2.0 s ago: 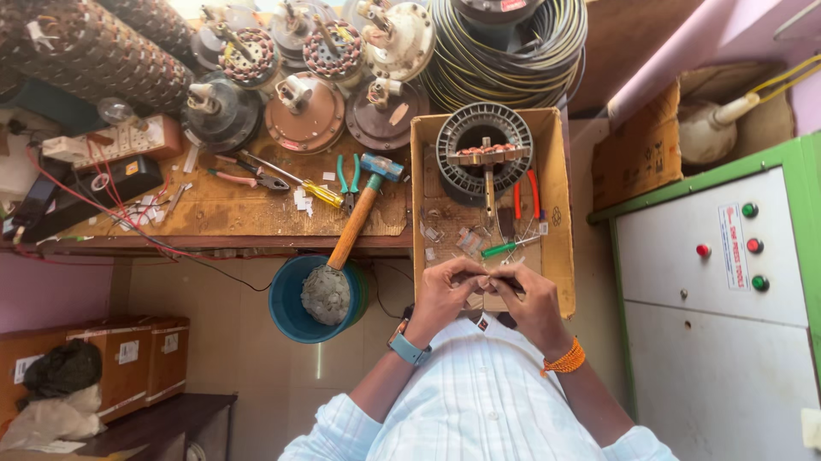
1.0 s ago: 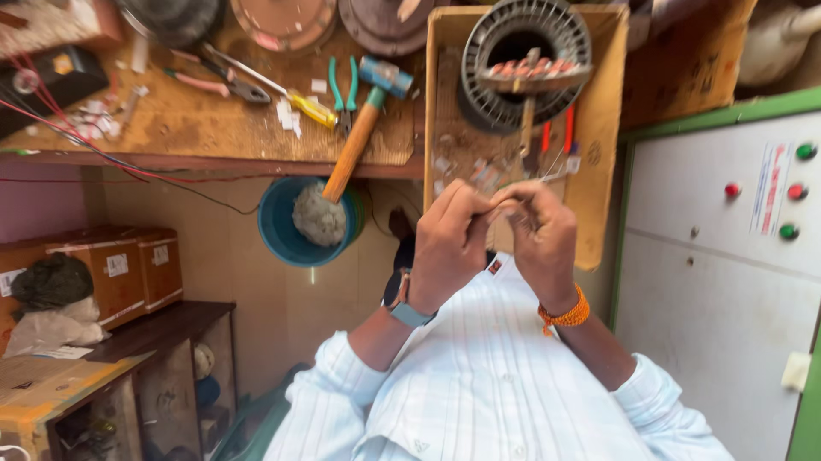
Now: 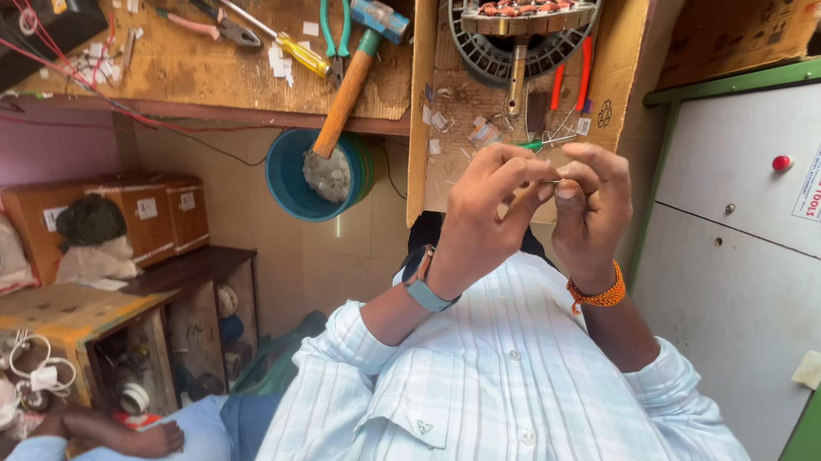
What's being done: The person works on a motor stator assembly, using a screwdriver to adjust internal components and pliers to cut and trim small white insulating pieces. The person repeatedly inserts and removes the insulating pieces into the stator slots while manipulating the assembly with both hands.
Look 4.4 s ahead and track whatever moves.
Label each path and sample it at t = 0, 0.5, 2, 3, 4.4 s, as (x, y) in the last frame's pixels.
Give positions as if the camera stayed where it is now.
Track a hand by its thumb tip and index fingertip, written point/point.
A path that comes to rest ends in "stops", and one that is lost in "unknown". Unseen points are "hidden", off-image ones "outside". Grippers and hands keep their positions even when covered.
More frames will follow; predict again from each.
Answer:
copper-wound stator with metal shaft: (523, 19) (523, 19) (523, 19) outside outside
small white insulating piece: (554, 182) (531, 186) (551, 219) outside outside
left hand: (542, 189)/(549, 172) (519, 190)/(523, 175) (545, 249)/(554, 217) outside outside
right hand: (563, 183)/(576, 149) (535, 188)/(541, 177) (568, 210)/(565, 203) outside outside

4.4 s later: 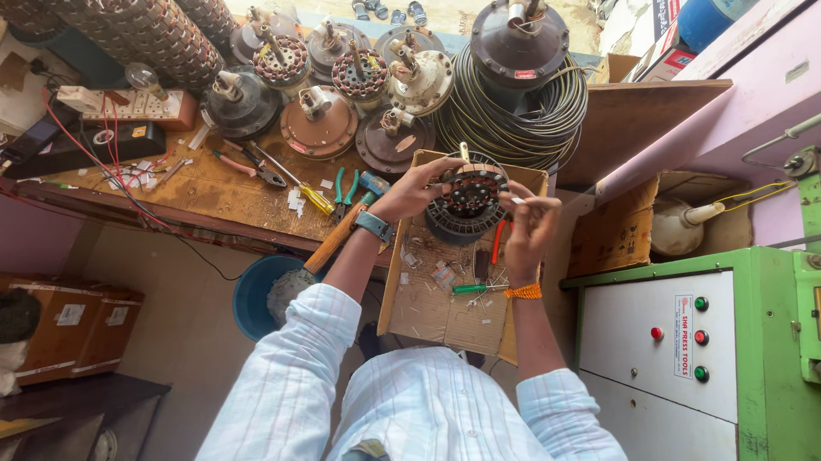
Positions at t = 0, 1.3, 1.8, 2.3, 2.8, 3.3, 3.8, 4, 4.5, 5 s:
copper-wound stator with metal shaft: (472, 187) (461, 175) (466, 178) (458, 178) (464, 175) (462, 178) (467, 180) (467, 178) (463, 182) (460, 182)
small white insulating piece: (517, 200) (482, 191) (481, 204) (477, 203) (479, 203) (476, 208) (493, 182) (482, 176) (483, 179) hidden
left hand: (454, 191)/(467, 160) (470, 185)/(473, 170) (472, 190)/(477, 169) (444, 213)/(455, 180) (453, 193)/(442, 147) (469, 192)/(472, 178) (474, 193)/(471, 172) (474, 194)/(472, 167) (477, 193)/(478, 166) (478, 196)/(481, 171)
right hand: (524, 201)/(525, 200) (486, 194)/(493, 194) (485, 206)/(492, 208) (480, 203)/(486, 203) (483, 205)/(488, 205) (481, 208)/(487, 207) (497, 183)/(503, 184) (486, 179)/(490, 176) (489, 183)/(487, 176) (487, 186)/(483, 180)

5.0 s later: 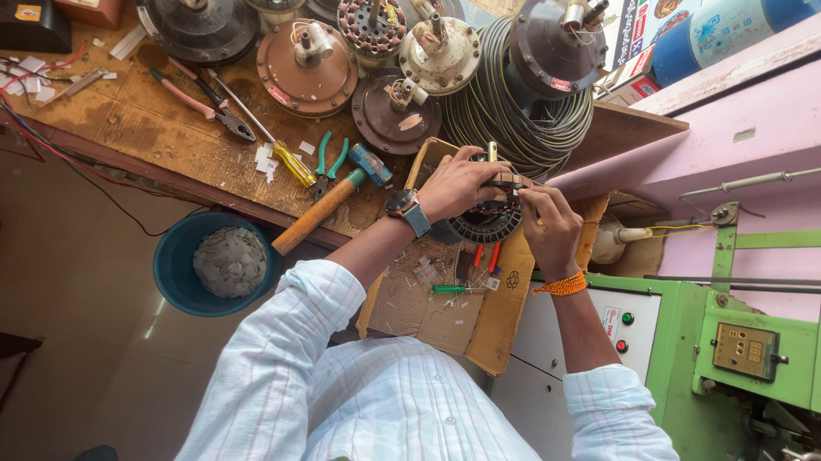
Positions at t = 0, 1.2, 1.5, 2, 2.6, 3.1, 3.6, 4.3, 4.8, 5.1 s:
copper-wound stator with metal shaft: (494, 184) (495, 184) (494, 184) (497, 187) (494, 209) (496, 227) (498, 225) (497, 216) stops
left hand: (502, 201)/(508, 173) (503, 201)/(507, 178) (503, 202)/(508, 180) (498, 205)/(507, 183) (499, 224)/(493, 194) (497, 242)/(489, 216) (495, 237)/(490, 216) (499, 227)/(494, 208) stops
right hand: (523, 196)/(523, 190) (519, 197)/(513, 189) (517, 197)/(510, 189) (513, 201)/(509, 192) (499, 221)/(512, 196) (505, 242)/(517, 211) (506, 232)/(517, 213) (502, 224)/(513, 208) (505, 222)/(521, 200) (529, 237)/(528, 198)

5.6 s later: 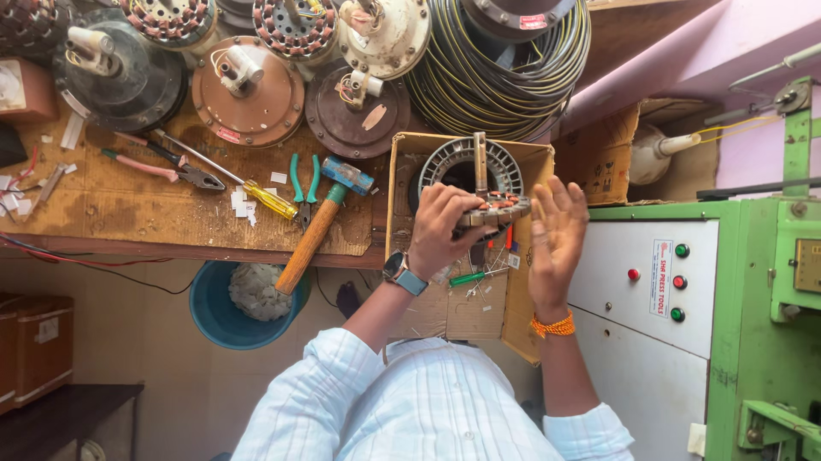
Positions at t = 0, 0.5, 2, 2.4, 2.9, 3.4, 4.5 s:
copper-wound stator with metal shaft: (489, 211) (491, 186) (475, 192) (491, 203) (488, 201) (482, 208) (473, 209)
green-handled screwdriver: (476, 277) (476, 277) (607, 262) (614, 271) (587, 286) (547, 253) (519, 223)
left hand: (494, 227)/(479, 202) (490, 199)/(485, 167) (476, 192)/(483, 202) (483, 218)/(488, 173) (464, 213)/(488, 189) (466, 224)/(483, 192) (479, 223)/(486, 187)
right hand: (540, 224)/(570, 188) (511, 243)/(505, 234) (619, 266)/(609, 255) (630, 278)/(615, 260) (579, 290)/(579, 271) (527, 254)/(543, 241) (495, 227)/(502, 213)

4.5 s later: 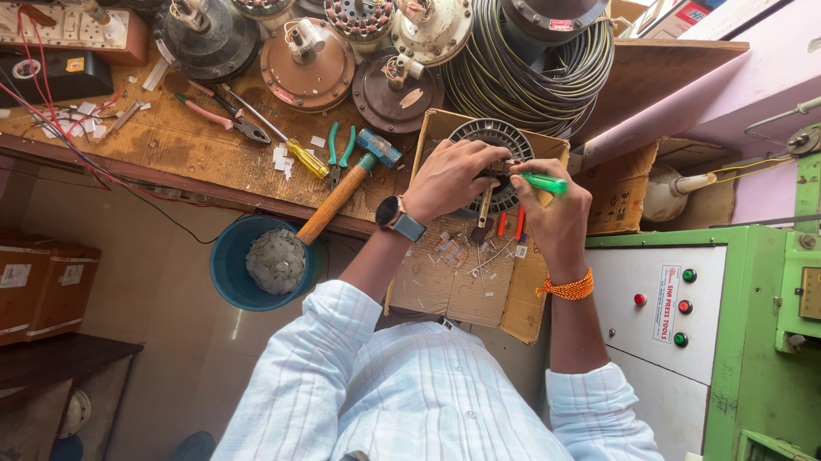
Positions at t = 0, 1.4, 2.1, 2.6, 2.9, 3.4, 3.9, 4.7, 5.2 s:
copper-wound stator with metal shaft: (493, 172) (508, 164) (496, 166) (495, 165) (496, 165) (499, 163) (501, 161) stops
green-handled screwdriver: (534, 181) (589, 261) (560, 201) (557, 191) (550, 176) (529, 187) (525, 227) (509, 194) (509, 194)
left hand: (497, 186)/(507, 152) (504, 178)/(517, 154) (499, 186)/(522, 155) (498, 179)/(518, 138) (501, 180)/(518, 151) (504, 177)/(514, 150) (495, 174)/(521, 142) (496, 175)/(526, 150) (492, 173)/(523, 151)
right hand: (512, 179)/(519, 168) (590, 236)/(592, 204) (542, 198)/(545, 184) (541, 192)/(544, 176) (535, 180)/(539, 170) (516, 189)/(524, 188) (514, 220)/(506, 201) (497, 185)/(491, 173) (498, 181)/(489, 171)

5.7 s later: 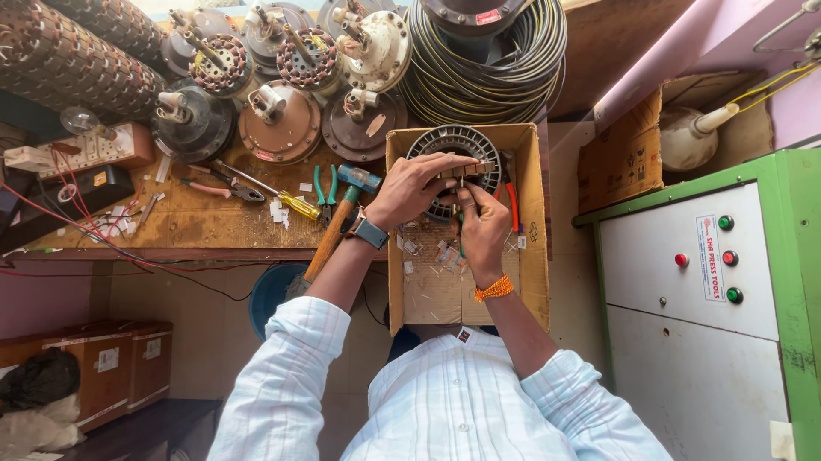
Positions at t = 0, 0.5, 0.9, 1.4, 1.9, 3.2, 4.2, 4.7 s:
green-handled screwdriver: (460, 209) (463, 205) (464, 203) (468, 238) (460, 257) stops
small white insulating piece: hidden hidden hidden (461, 159) hidden (514, 194) (472, 173) (492, 151)
left hand: (454, 184)/(475, 157) (458, 186)/(475, 156) (454, 185)/(473, 157) (453, 181)/(467, 138) (462, 156)/(454, 151) (478, 198)/(476, 213) (468, 164)/(470, 131) (471, 160)/(468, 139)
right hand: (461, 186)/(452, 183) (463, 189)/(452, 186) (459, 189)/(451, 184) (472, 207)/(465, 204) (498, 214)/(495, 206) (518, 198)/(517, 192) (475, 170)/(480, 167) (489, 152)/(501, 151)

